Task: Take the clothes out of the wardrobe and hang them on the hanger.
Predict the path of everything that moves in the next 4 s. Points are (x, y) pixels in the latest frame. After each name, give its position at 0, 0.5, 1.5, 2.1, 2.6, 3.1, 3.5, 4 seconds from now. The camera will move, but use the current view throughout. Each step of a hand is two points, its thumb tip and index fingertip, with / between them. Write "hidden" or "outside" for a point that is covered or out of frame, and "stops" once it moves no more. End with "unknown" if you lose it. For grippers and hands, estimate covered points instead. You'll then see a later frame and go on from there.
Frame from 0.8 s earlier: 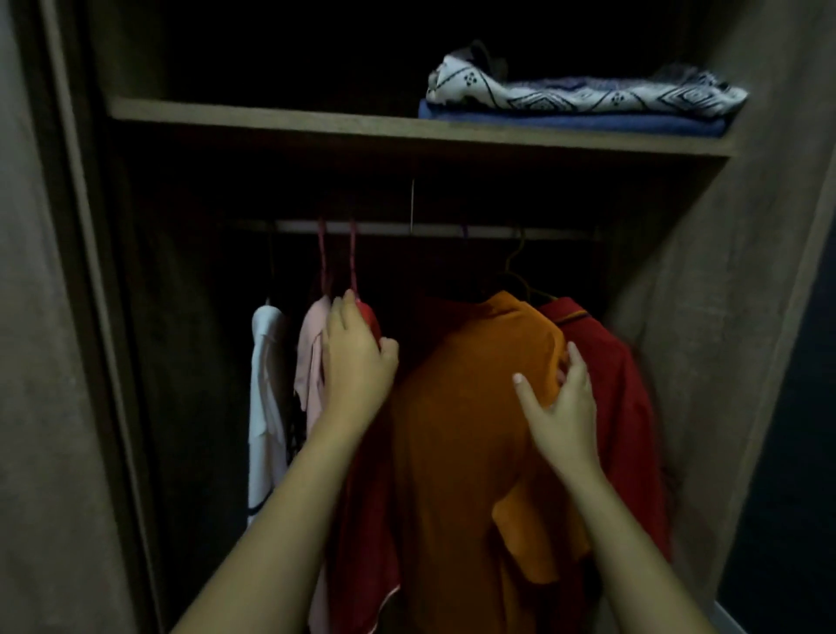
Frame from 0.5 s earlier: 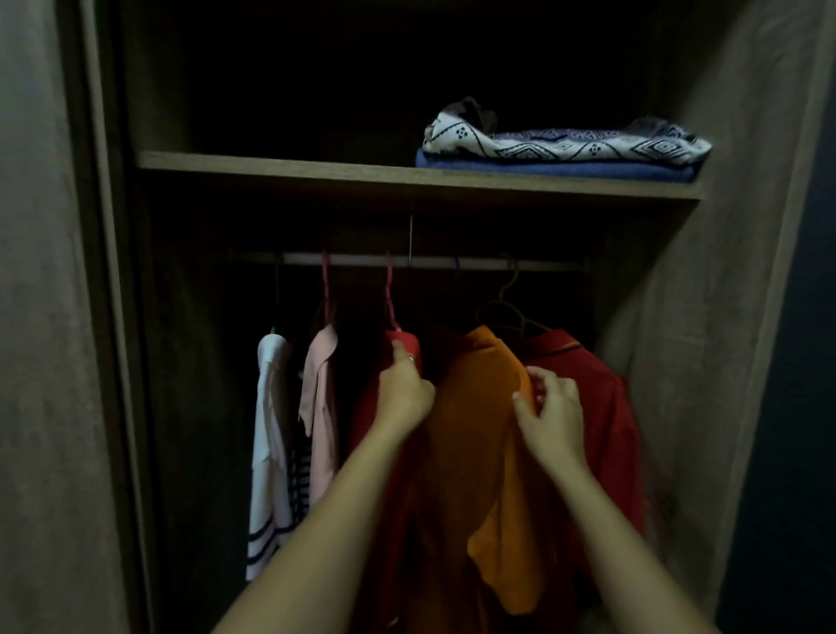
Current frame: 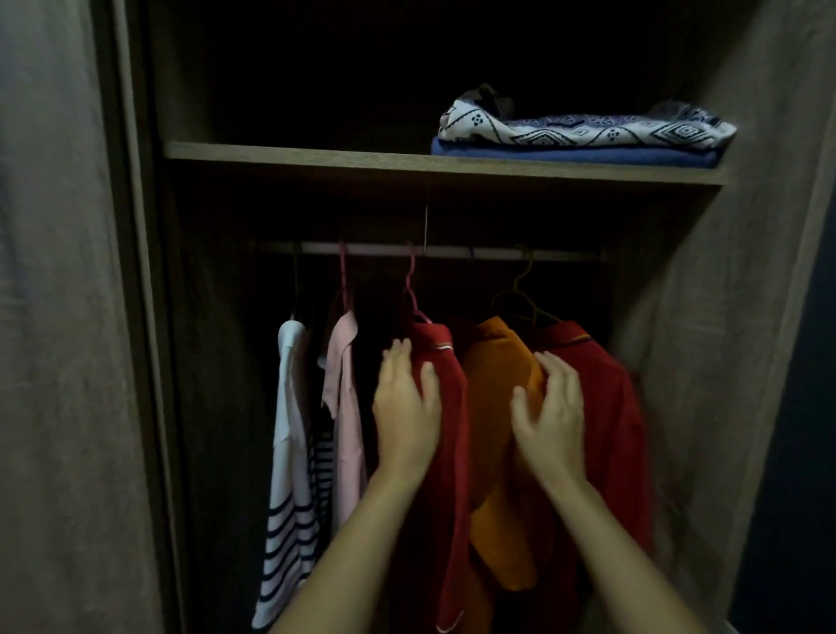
red polo shirt with white trim on hanger: (435, 481) (427, 491) (399, 484) (399, 484) (399, 484) hidden hidden hidden
pink polo shirt on hanger: (345, 451) (356, 509) (354, 476) (354, 476) hidden hidden hidden hidden
wooden sliding wardrobe door: (68, 366) (68, 366) outside outside (159, 529) (405, 518) (522, 544) (539, 544)
left hand: (421, 362)/(400, 335) (371, 377)/(353, 340) (135, 576)/(139, 519) (100, 599)/(146, 539) (334, 583)/(367, 540) (544, 586)/(572, 542) (635, 583)/(663, 540) (636, 583)/(664, 540)
right hand: (511, 383)/(528, 352) (439, 391)/(447, 359) outside outside outside outside outside outside

